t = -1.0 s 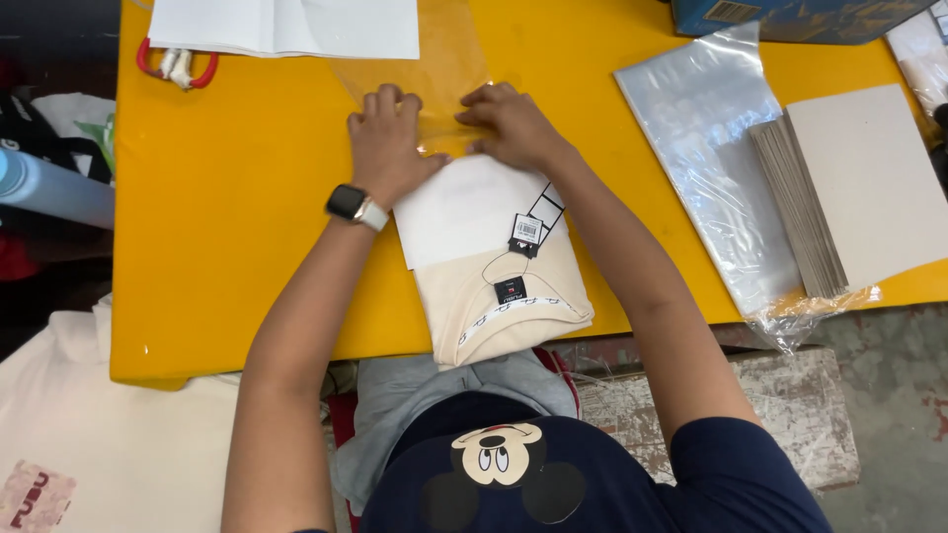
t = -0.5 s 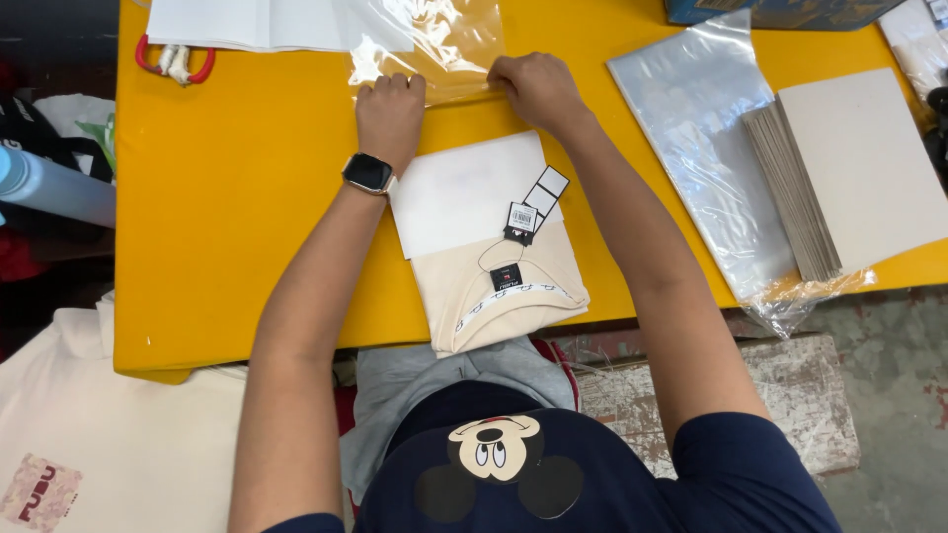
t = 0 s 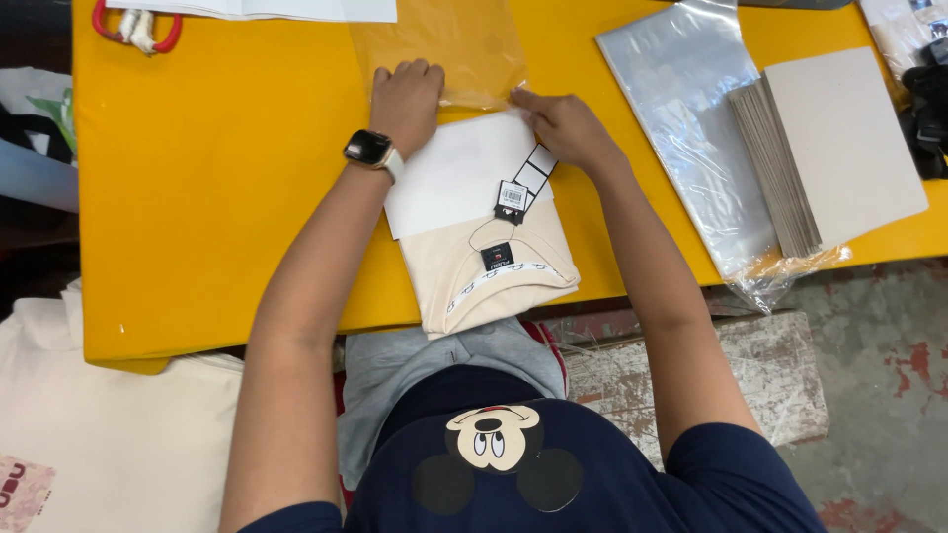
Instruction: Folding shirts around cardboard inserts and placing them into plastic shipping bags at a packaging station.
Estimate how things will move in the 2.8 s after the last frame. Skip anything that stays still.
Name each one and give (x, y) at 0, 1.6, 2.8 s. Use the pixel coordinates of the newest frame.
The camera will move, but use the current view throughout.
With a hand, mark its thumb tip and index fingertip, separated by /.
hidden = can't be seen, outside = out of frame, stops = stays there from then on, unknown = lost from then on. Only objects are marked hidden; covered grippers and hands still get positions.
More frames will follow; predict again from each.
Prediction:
clear plastic bag: (440, 44) (435, 19) (434, 83)
left hand: (419, 97)/(435, 89) (354, 26)/(360, 23) (342, 143)/(343, 150)
right hand: (529, 115)/(512, 95) (522, 40)/(508, 31) (500, 179)/(485, 147)

